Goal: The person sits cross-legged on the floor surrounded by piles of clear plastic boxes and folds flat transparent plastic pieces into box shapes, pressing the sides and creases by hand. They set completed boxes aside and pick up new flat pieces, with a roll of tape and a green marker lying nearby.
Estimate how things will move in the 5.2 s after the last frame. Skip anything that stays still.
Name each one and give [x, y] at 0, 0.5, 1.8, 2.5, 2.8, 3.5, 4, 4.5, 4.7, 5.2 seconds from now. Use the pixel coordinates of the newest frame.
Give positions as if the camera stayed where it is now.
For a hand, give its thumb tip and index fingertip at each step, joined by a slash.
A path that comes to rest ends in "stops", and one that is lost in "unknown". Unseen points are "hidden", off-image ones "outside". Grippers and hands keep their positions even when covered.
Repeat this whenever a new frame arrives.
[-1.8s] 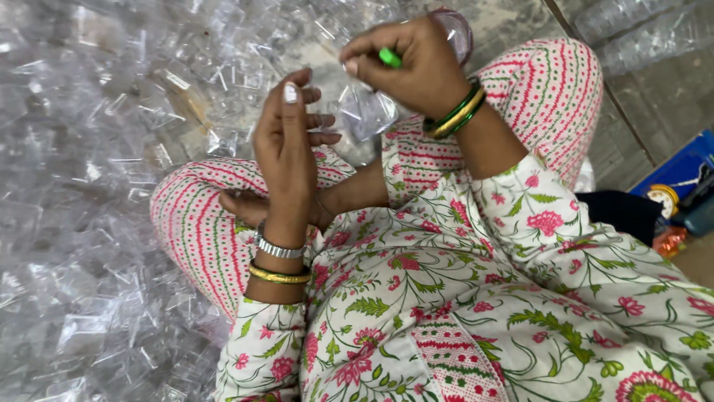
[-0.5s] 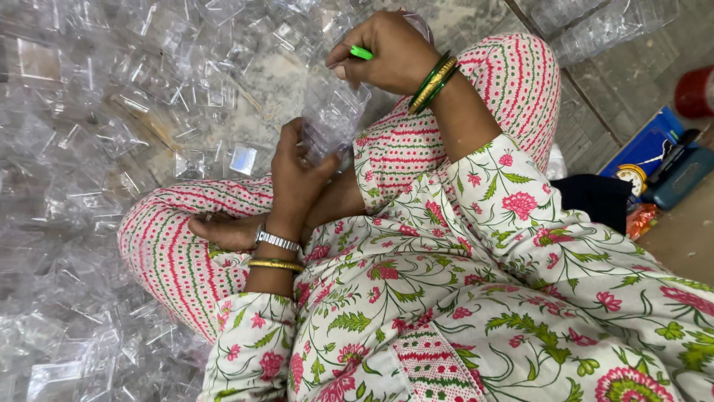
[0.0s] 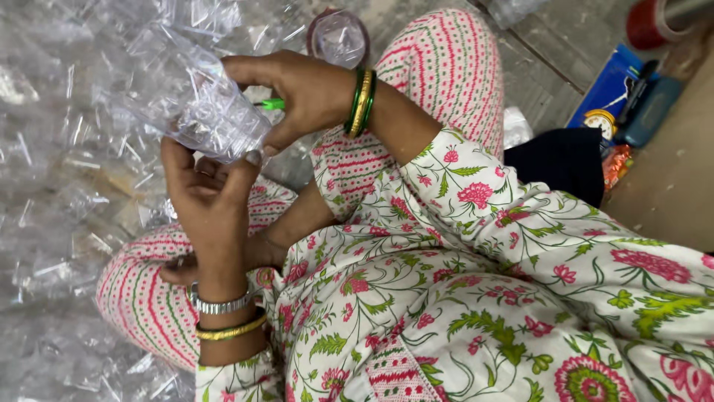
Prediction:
green cutter: [271, 105] hidden [400, 96] [407, 112] [455, 18] outside outside outside [290, 58] [300, 106]
stack of clear plastic boxes: [201, 106] hidden [336, 79] [341, 81] [396, 6] outside outside outside outside outside
left hand: [248, 158]/[191, 116] [184, 177]/[134, 163] [293, 147]/[296, 134] [306, 146]/[313, 129] [265, 142]/[273, 139] [136, 180]/[62, 208] [218, 131]/[193, 130] [212, 137]/[198, 135] [217, 143]/[205, 138] [237, 169]/[221, 145]

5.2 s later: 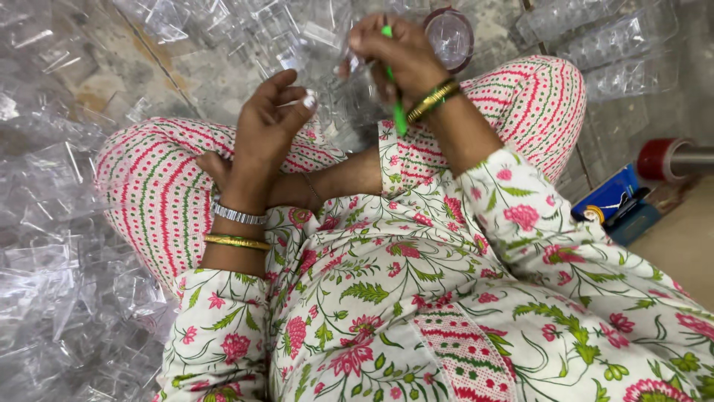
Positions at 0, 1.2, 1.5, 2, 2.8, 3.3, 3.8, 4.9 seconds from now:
green cutter: [392, 76] [389, 53] [391, 42] hidden hidden [328, 120] [377, 46] [389, 45]
stack of clear plastic boxes: hidden [297, 95] [291, 97] [298, 123] [272, 117] [269, 114] [267, 107] [278, 80]
left hand: [307, 102]/[296, 72] [311, 109]/[292, 62] [281, 120]/[285, 61] [252, 76]/[294, 98] [231, 76]/[260, 95] [253, 85]/[248, 88] [261, 82]/[245, 69] [298, 96]/[263, 69]
right hand: [361, 44]/[357, 41] [354, 50]/[348, 46] [370, 39]/[364, 38] [335, 70]/[324, 78] [317, 99]/[329, 116] [316, 96]/[313, 124] [339, 55]/[346, 45] [353, 50]/[352, 46]

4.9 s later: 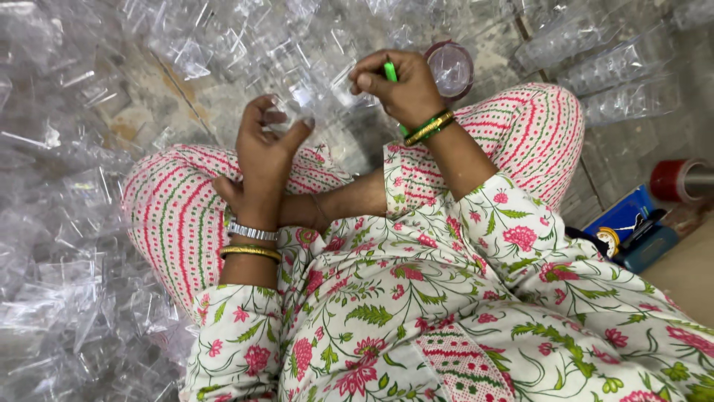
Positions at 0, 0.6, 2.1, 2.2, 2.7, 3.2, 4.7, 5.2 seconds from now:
green cutter: [393, 76] [390, 79] [393, 94] [392, 96] [371, 90] [361, 102] [406, 110] [410, 55]
stack of clear plastic boxes: [290, 109] [304, 117] [318, 132] [318, 136] [315, 124] [322, 122] [298, 131] [311, 135]
left hand: [308, 123]/[276, 100] [326, 136]/[297, 88] [282, 115]/[317, 123] [288, 117]/[319, 117] [318, 146]/[294, 81] [320, 150]/[298, 85] [256, 109]/[286, 89] [313, 127]/[302, 110]
right hand: [359, 81]/[358, 78] [358, 75]/[351, 66] [357, 100]/[343, 97] [355, 107]/[342, 103] [370, 67]/[348, 76] [354, 84]/[348, 101] [383, 116]/[386, 104] [386, 72]/[381, 61]

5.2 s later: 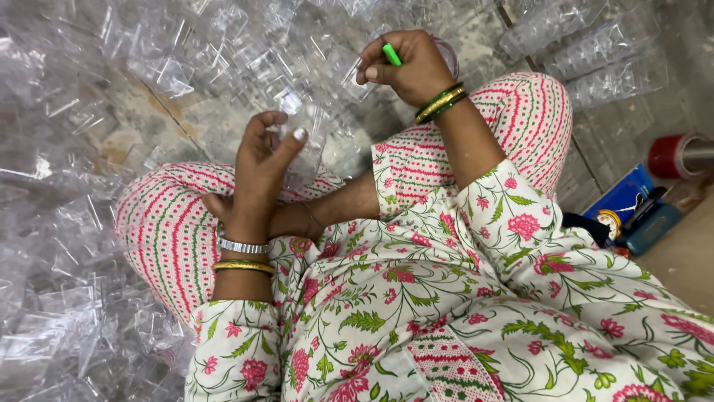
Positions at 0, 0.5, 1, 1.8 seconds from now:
green cutter: [392, 55] [389, 70] [376, 98] [369, 84]
stack of clear plastic boxes: [299, 143] [308, 125] [308, 132] [286, 122]
left hand: [300, 135]/[288, 119] [319, 148]/[285, 115] [326, 155]/[293, 108] [280, 138]/[271, 98]
right hand: [369, 73]/[363, 63] [358, 82]/[354, 75] [343, 101]/[334, 93] [334, 91]/[324, 63]

